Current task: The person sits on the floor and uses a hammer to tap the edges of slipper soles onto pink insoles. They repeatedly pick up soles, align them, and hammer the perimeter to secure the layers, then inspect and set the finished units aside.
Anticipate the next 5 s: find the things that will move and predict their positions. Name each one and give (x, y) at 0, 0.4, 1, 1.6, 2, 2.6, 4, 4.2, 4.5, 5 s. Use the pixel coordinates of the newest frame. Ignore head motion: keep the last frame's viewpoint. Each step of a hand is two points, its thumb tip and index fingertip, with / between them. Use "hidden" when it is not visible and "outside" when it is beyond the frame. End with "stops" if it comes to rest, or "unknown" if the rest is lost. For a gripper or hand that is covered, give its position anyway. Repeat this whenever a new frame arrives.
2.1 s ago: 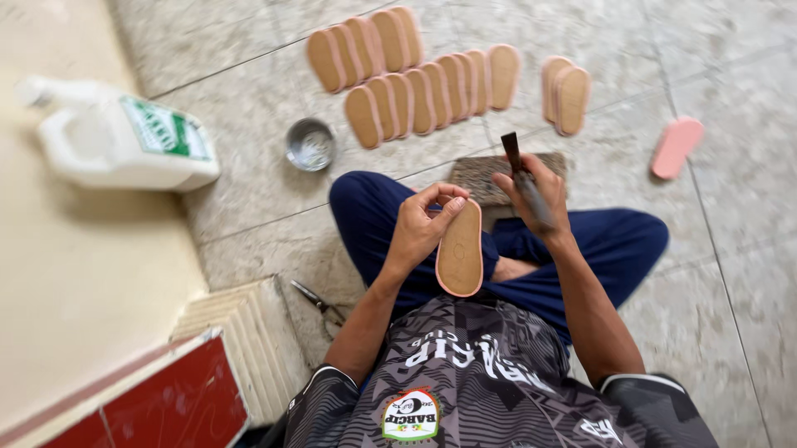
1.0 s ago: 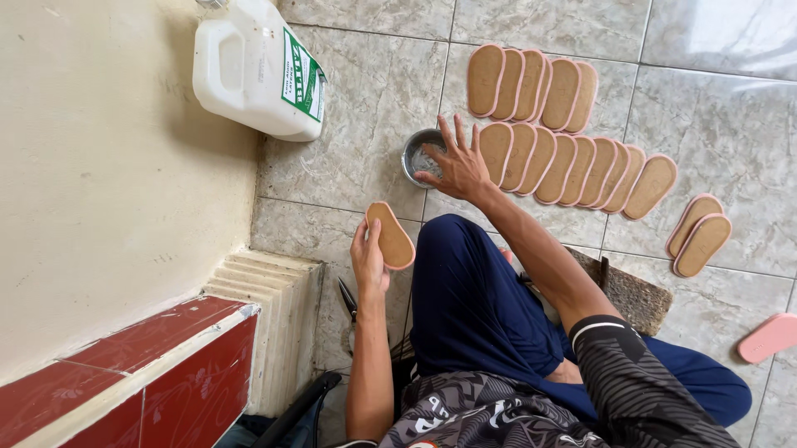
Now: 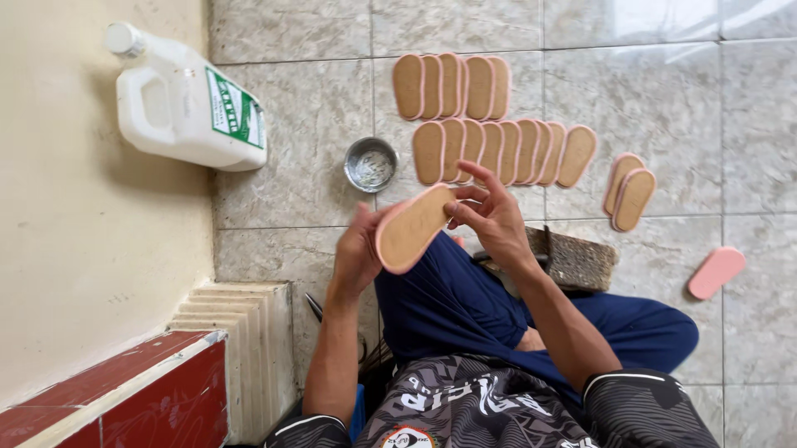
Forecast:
pink-edged tan slipper sole: (413, 228) (434, 225) (460, 242) (466, 239) (469, 240) (473, 246) (471, 243) (477, 253) (474, 247) (479, 258)
left hand: (367, 203)/(414, 201) (455, 234)/(470, 222) (485, 253)/(498, 242) (497, 265)/(507, 257) (498, 264)/(507, 244) (502, 273)/(506, 236) (498, 266)/(509, 247) (506, 277)/(514, 255) (498, 273)/(505, 255) (508, 289)/(513, 269)
right hand: (449, 205)/(458, 161) (509, 258)/(516, 215) (529, 278)/(531, 248) (530, 280)/(524, 265) (528, 283)/(531, 271) (530, 289)/(530, 282) (515, 323)/(530, 274) (511, 325)/(525, 276) (517, 317)/(531, 273) (526, 284)/(549, 253)

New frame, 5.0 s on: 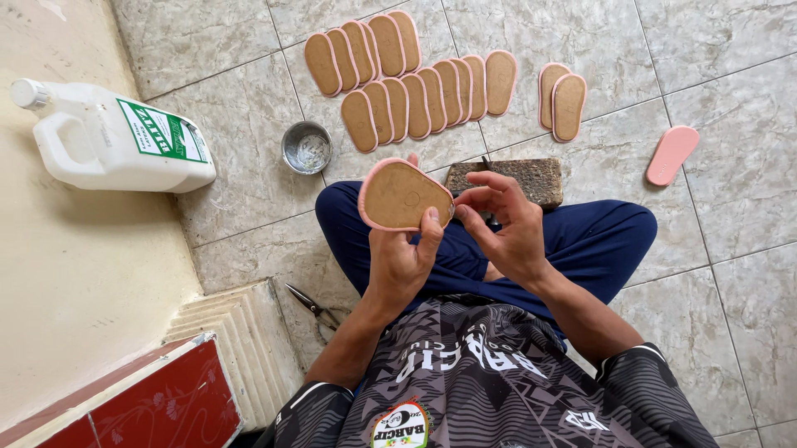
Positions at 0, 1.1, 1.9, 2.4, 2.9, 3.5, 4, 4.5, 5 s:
pink-edged tan slipper sole: (405, 197) (388, 185) (398, 196) (390, 200) (272, 232) (251, 264) (256, 212) (284, 221) (289, 227)
left hand: (434, 216)/(436, 198) (416, 202)/(420, 199) (426, 210)/(431, 205) (421, 214)/(429, 204) (302, 222)/(294, 202) (288, 256)/(287, 245) (303, 199)/(301, 184) (329, 203)/(316, 180) (336, 209)/(325, 186)
right hand: (461, 210)/(472, 174) (466, 224)/(450, 206) (458, 224)/(456, 215) (448, 227)/(459, 211) (388, 189)/(392, 146) (340, 169)/(341, 148) (361, 178)/(342, 150) (367, 234)/(347, 181) (377, 233)/(363, 188)

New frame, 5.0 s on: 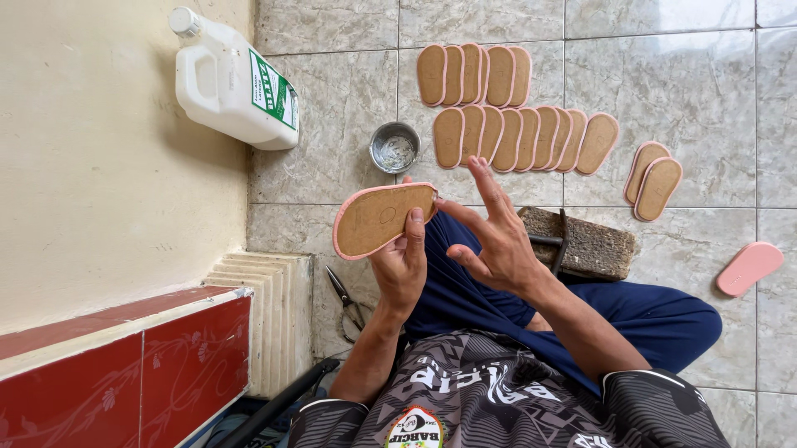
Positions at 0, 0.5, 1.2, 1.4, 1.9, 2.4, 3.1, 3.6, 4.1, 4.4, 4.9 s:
pink-edged tan slipper sole: (385, 219) (409, 232) (426, 243) (439, 252) (431, 234) (555, 226) (745, 350) (770, 304) stops
left hand: (417, 214)/(411, 189) (440, 228)/(443, 204) (454, 232)/(451, 205) (462, 239)/(462, 210) (457, 230)/(458, 208) (536, 247)/(533, 240) (535, 284)/(532, 280) (594, 228)/(582, 206) (694, 215)/(686, 143) (774, 225)/(770, 127) outside
right hand: (451, 250)/(447, 203) (459, 218)/(470, 179) (478, 219)/(487, 186) (477, 218)/(487, 184) (494, 208)/(503, 183) (571, 245)/(586, 217) (739, 341)/(780, 361) (591, 297)/(596, 283) (565, 309)/(589, 231) (620, 350)/(612, 247) outside

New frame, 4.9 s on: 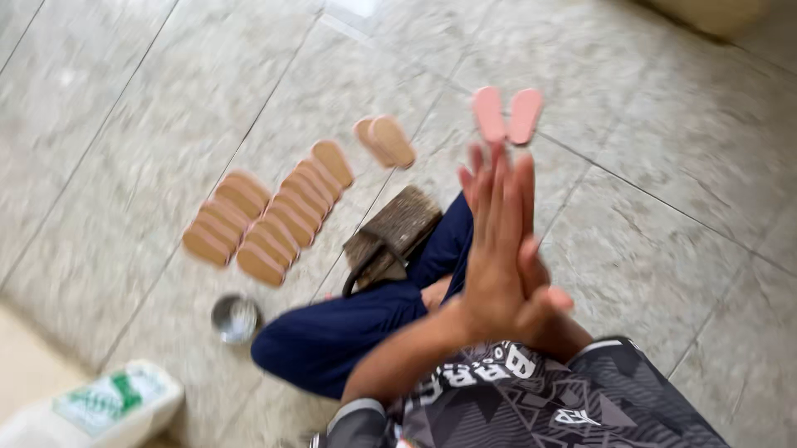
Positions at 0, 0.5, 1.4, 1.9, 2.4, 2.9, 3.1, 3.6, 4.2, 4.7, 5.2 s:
pink-edged tan slipper sole: (392, 141) (392, 141) (395, 137) (368, 203) (354, 247) (347, 255) (358, 267) (396, 238) (388, 164) (368, 171) (368, 171)
left hand: (563, 312)/(509, 196) (534, 296)/(553, 272) (352, 283)/(356, 281) (354, 232)/(362, 217) (360, 252)/(362, 236) (347, 261)/(353, 253) (358, 269)/(363, 261) (355, 287)/(360, 277) (294, 295)/(286, 283) (247, 246)/(224, 259) (259, 239)/(224, 256)
right hand: (547, 245)/(492, 187) (602, 92)/(608, 86) (407, 163)/(430, 128) (406, 221)/(407, 204) (411, 263)/(409, 238) (411, 239)/(407, 243) (406, 238)/(400, 239) (421, 238)/(418, 227) (412, 156)/(418, 145) (378, 203)/(392, 216) (372, 234)/(389, 232)

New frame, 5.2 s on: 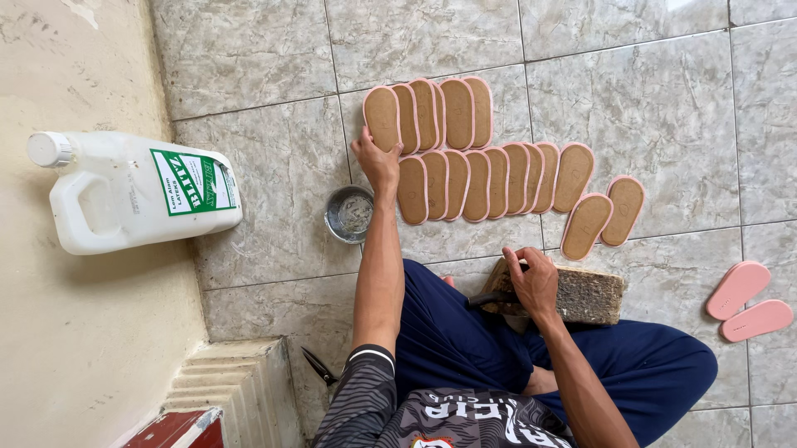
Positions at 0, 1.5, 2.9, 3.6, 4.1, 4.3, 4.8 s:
pink-edged tan slipper sole: (481, 111) (502, 92) (498, 181) (510, 280) (524, 283) (521, 283) (520, 274)
pink-edged tan slipper sole: (457, 113) (428, 108) (459, 114) stops
pink-edged tan slipper sole: (381, 119) (356, 118) stops
left hand: (404, 141)/(362, 122) (437, 139)/(422, 116) (489, 188)/(489, 170) (484, 263)/(482, 231) (519, 299)/(520, 261) (516, 297)/(518, 255) (518, 291)/(518, 250)
right hand: (505, 251)/(516, 261) (487, 123)/(527, 91) (525, 190)/(512, 183) (528, 275)/(525, 251) (559, 249)/(540, 241) (547, 278)/(528, 269) (557, 272)/(538, 269)

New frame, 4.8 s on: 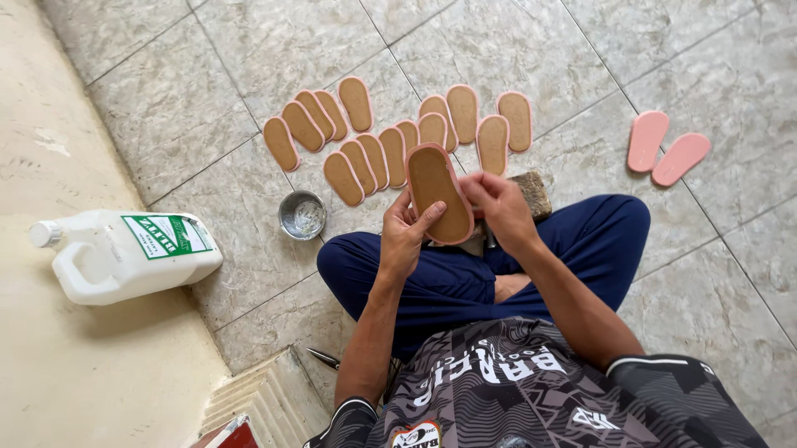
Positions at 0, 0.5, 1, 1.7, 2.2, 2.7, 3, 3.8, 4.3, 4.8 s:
pink-edged tan slipper sole: (438, 194) (431, 214) (424, 76) (476, 43) (474, 32) stops
pink-edged tan slipper sole: (355, 105) (355, 105) (355, 105) (425, 47) (429, 35) stops
pink-edged tan slipper sole: (331, 113) (331, 113) (331, 113) (331, 113) (331, 113) (359, 100) (411, 64) (425, 58) stops
pink-edged tan slipper sole: (316, 116) (316, 116) (316, 116) (316, 116) (316, 116) (333, 113) (345, 109) (397, 71) stops
pink-edged tan slipper sole: (303, 126) (303, 126) (303, 126) (303, 126) (303, 126) (303, 126) (303, 126) (315, 111) (330, 114) (332, 103)
left hand: (441, 207)/(433, 179) (419, 207)/(419, 201) (373, 158)/(364, 147) (448, 91)/(435, 75) (376, 158)/(372, 151) (369, 157)/(357, 141) (378, 147)/(366, 136) (347, 151)/(321, 138) (347, 131)/(340, 131) (357, 120)/(359, 119)
right hand: (469, 181)/(459, 189) (451, 197)/(452, 178) (438, 120)/(448, 112) (472, 74)/(489, 52) (363, 132)/(367, 105) (386, 132)/(381, 105) (428, 91)/(434, 67) (386, 109)/(389, 94) (349, 136)/(351, 139) (370, 150)/(374, 111)

